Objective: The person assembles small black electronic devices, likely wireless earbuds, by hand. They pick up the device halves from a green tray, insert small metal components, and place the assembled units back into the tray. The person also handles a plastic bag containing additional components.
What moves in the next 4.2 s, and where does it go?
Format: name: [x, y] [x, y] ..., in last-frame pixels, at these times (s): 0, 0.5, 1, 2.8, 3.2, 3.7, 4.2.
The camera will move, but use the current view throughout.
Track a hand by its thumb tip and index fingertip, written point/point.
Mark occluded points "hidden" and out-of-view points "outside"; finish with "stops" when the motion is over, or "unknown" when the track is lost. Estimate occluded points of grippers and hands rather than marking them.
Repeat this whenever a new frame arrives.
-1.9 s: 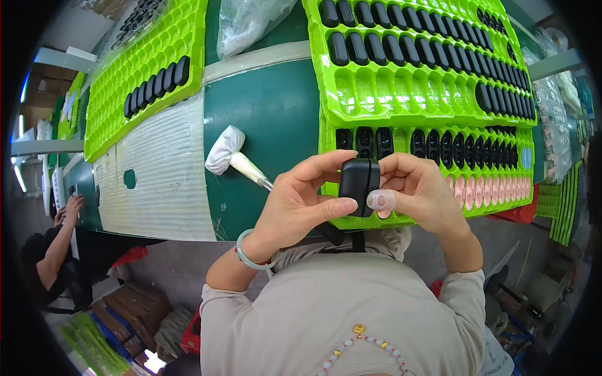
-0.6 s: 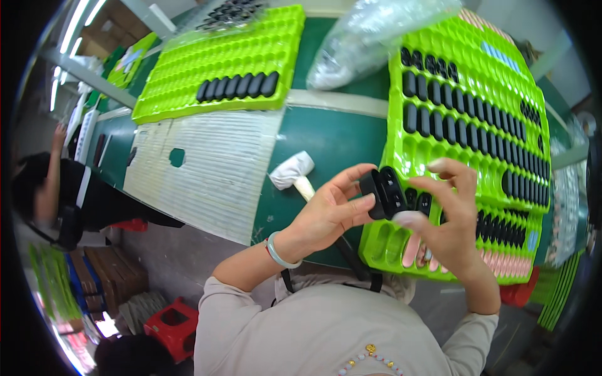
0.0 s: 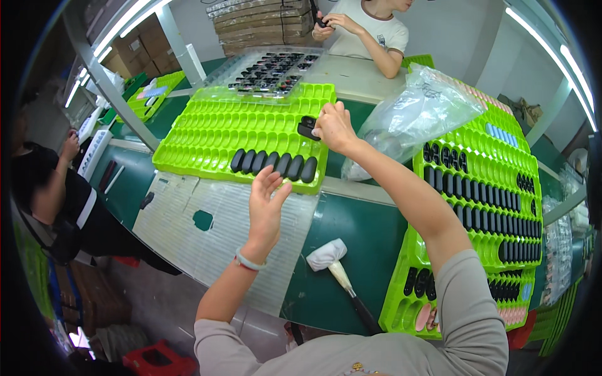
black earbud charging case: [309, 128] [344, 118] hidden hidden hidden hidden hidden
left hand: [287, 186]/[272, 168] [289, 214]/[280, 194] [288, 216]/[280, 196] [551, 250]/[551, 238] [552, 241]/[553, 228] [553, 243]/[552, 237] [553, 279]/[555, 266]
right hand: [316, 133]/[318, 131] [348, 110]/[351, 112] [347, 116]/[348, 116] [534, 286]/[535, 286] stops

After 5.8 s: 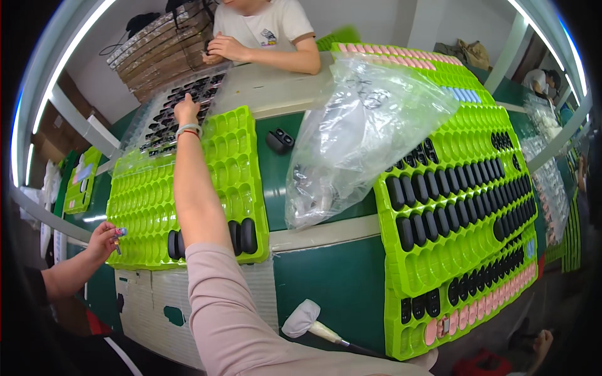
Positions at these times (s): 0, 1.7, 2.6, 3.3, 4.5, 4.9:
black earbud case insert with lid: hidden [475, 286] [433, 339] [443, 335] [477, 300] [489, 296]
left hand: [188, 96]/[191, 105] [467, 307]/[465, 265] [427, 354]/[440, 318] [432, 349]/[442, 330] [466, 300]/[477, 267] [487, 220]/[493, 218]

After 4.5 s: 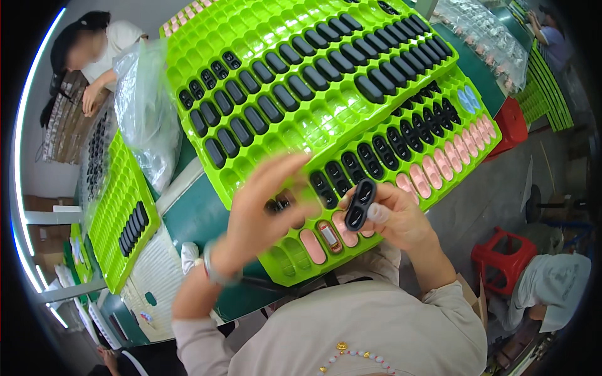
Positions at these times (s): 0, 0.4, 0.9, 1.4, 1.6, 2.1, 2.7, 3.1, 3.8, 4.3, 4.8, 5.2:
black earbud case insert with lid: [359, 205] [395, 194] [332, 227] [286, 254] [288, 254] [293, 261] [293, 256] [292, 259] [270, 259] [141, 230] [117, 157] [126, 156]
black earbud case shell: [369, 89] [375, 90] [278, 217] [269, 261] [274, 259] [277, 267] [284, 260] [280, 265] [266, 263] [154, 231] [121, 155] [128, 156]
clear plastic bag of components: [148, 108] [148, 108] [148, 108] [148, 108] [148, 108] [148, 108] [148, 108] [148, 108] [148, 108] [148, 108] [139, 99] [150, 96]
left hand: [320, 209]/[314, 160] [365, 90]/[379, 85] [264, 223]/[279, 201] [266, 275]/[264, 237] [272, 275]/[267, 237] [274, 278]/[275, 243] [286, 275]/[279, 242] [266, 272]/[276, 241] [258, 280]/[258, 242] [158, 230]/[155, 215] [194, 154]/[147, 152] [177, 117]/[142, 124]
right hand: [364, 212]/[345, 201] [406, 196]/[390, 182] [346, 233]/[320, 220] [288, 262]/[279, 245] [289, 264]/[282, 246] [295, 273]/[285, 253] [292, 268]/[289, 250] [293, 260]/[286, 248] [275, 258]/[274, 248] [161, 231]/[153, 221] [126, 143]/[123, 142] [146, 147]/[149, 145]

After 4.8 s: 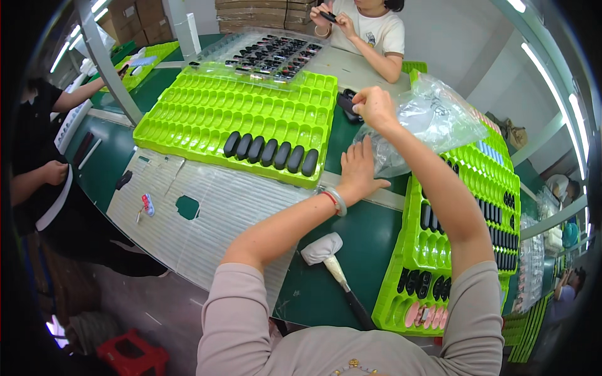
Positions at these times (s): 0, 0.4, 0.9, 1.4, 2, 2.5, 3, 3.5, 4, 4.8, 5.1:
black earbud case insert with lid: [352, 106] [351, 115] [351, 126] [350, 135] stops
black earbud case shell: [345, 106] [345, 114] [345, 122] [344, 131] stops
black earbud case shell: [489, 259] [489, 259] [489, 259] [489, 259] [489, 259] [488, 257] [452, 308] [399, 297] [398, 270] [395, 283] [392, 296]
black earbud case insert with lid: [512, 220] [512, 220] [512, 220] [512, 220] [512, 220] [512, 220] [512, 220] [514, 220] [516, 219] [418, 297] [407, 318]
clear plastic bag of components: [423, 122] [422, 128] [409, 107] [156, 102] [170, 138] [181, 177] stops
left hand: [386, 185]/[363, 137] [407, 156]/[389, 123] [385, 95]/[380, 101] [111, 145]/[114, 135] [157, 178]/[134, 167] [422, 256]/[444, 238] [437, 323]/[442, 303] [396, 305]/[400, 289] [398, 271]/[398, 262] [410, 287]/[408, 282] [404, 307]/[402, 300]
right hand: [359, 108]/[355, 103] [348, 125]/[349, 125] [367, 43]/[369, 40] [506, 190]/[506, 186] [503, 276]/[509, 268] [482, 259]/[488, 262] [448, 318]/[453, 315] [504, 230]/[510, 224] [510, 223]/[516, 223] [417, 312]/[424, 299] [413, 313]/[395, 305]

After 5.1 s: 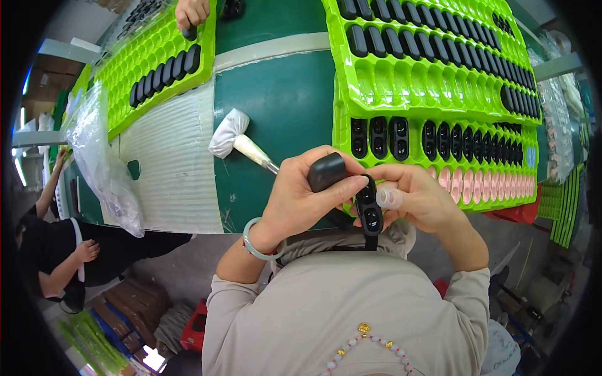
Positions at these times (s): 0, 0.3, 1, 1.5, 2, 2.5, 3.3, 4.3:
black earbud case shell: [326, 172] [321, 209] [309, 220] [306, 223] [303, 219] [290, 197] [321, 190] [327, 188]
black earbud case insert with lid: [368, 204] [370, 202] [359, 217] [360, 220] [357, 218] [368, 203] [357, 191] [353, 187]
left hand: [362, 185]/[358, 173] [358, 225]/[359, 187] [352, 238]/[350, 200] [347, 246]/[349, 210] [343, 238]/[345, 208] [317, 207]/[329, 180] [320, 177]/[338, 157] [327, 183]/[333, 160]
right hand: [380, 192]/[357, 182] [384, 198]/[356, 188] [370, 213]/[346, 202] [368, 215]/[345, 202] [365, 212]/[343, 202] [378, 193]/[355, 186] [360, 187]/[350, 173] [350, 183]/[349, 171]

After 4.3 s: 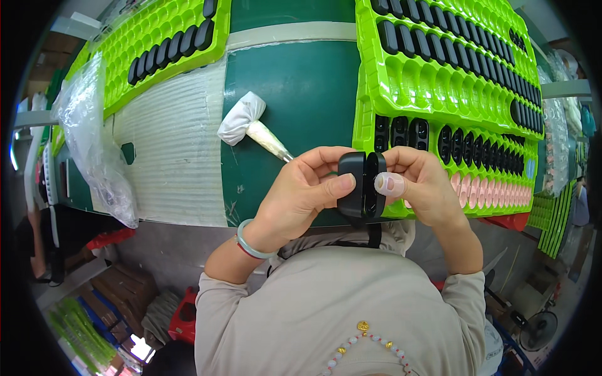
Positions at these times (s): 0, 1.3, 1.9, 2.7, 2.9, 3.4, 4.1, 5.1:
black earbud case shell: [352, 185] [343, 192] [343, 197] [279, 60] outside outside outside [208, 19]
black earbud case insert with lid: [374, 185] [366, 192] [369, 195] [282, 44] outside outside outside [205, 13]
clear plastic bag of components: [92, 141] [92, 141] [92, 141] [92, 141] [92, 141] [92, 141] [77, 172] [144, 170]
left hand: [352, 180]/[355, 155] [344, 198]/[345, 161] [340, 195]/[348, 163] [270, 129]/[251, 101] [221, 138]/[213, 118] [43, 142]/[36, 137] [50, 156]/[55, 166] [278, 207]/[245, 179]
right hand: [377, 181]/[372, 168] [367, 199]/[368, 176] [375, 191]/[360, 177] [299, 62]/[294, 48] outside outside outside [139, 160]/[118, 141]

